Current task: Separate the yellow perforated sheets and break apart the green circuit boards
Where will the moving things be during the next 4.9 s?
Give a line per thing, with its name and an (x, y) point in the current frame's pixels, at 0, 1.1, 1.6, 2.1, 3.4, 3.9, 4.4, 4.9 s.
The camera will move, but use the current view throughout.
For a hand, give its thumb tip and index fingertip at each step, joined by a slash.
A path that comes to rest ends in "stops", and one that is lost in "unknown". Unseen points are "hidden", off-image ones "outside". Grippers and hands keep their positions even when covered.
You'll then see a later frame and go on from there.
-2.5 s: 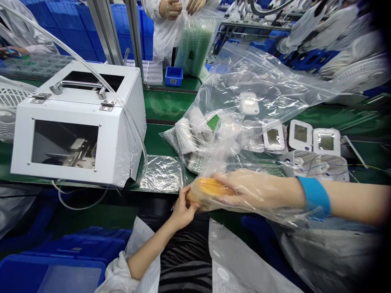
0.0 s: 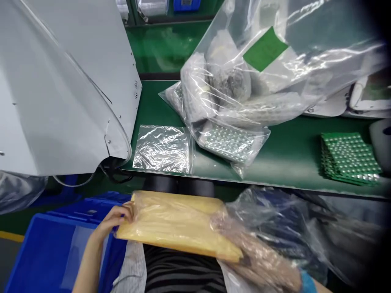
stack of yellow sheets: (178, 225) (180, 218) (180, 216) (173, 211) (171, 221) (176, 219) (176, 203) (176, 209)
clear plastic bag for yellow sheets: (235, 230) (225, 225) (216, 222) (212, 220) (194, 223) (202, 223) (214, 214) (209, 215)
left hand: (125, 217)/(127, 224) (135, 207)/(139, 207) (142, 215)/(140, 216) (142, 209)/(144, 215) (153, 232)/(156, 227) (160, 230)/(175, 221) (159, 230)/(176, 215) (156, 234)/(180, 225)

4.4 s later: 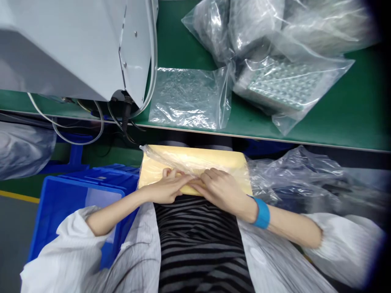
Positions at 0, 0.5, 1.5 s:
left hand: (177, 192)/(196, 178) (174, 196)/(201, 188) (224, 184)/(227, 179)
right hand: (194, 186)/(202, 183) (218, 159)/(222, 168) unknown

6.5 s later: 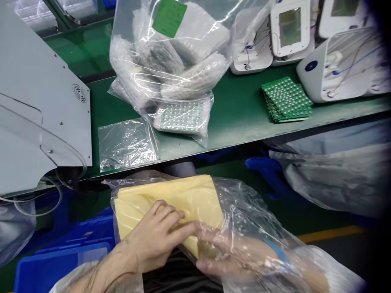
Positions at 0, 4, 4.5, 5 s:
stack of yellow sheets: (170, 212) (181, 220) stops
clear plastic bag for yellow sheets: (214, 224) (203, 196) (215, 216) (215, 216)
single yellow perforated sheet: hidden hidden outside (309, 217)
left hand: (170, 234)/(194, 225) (265, 213)/(274, 210) (291, 221)/(287, 218) (293, 223)/(295, 221)

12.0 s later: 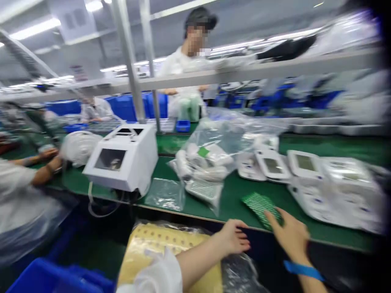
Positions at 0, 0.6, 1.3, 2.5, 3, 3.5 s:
stack of green circuit boards: (263, 208) (246, 222) (246, 229) (246, 226) stops
left hand: (242, 220)/(246, 224) (244, 218)/(255, 225) (242, 219)/(257, 234) (237, 226)/(237, 216) (237, 222)/(240, 219) (238, 228)/(230, 234)
right hand: (268, 210)/(271, 210) (250, 227)/(257, 221) (251, 227)/(262, 226) (255, 230)/(262, 226) (256, 229)/(260, 227) (255, 224)/(261, 224)

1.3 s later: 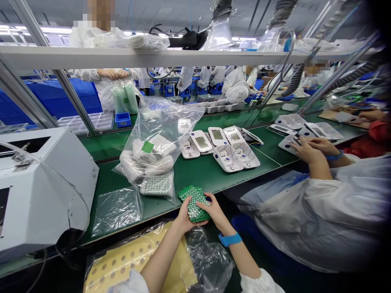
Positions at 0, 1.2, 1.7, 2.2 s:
left hand: (191, 197)/(202, 202) (189, 206)/(187, 197) (189, 203)/(190, 199) (190, 209)/(186, 217)

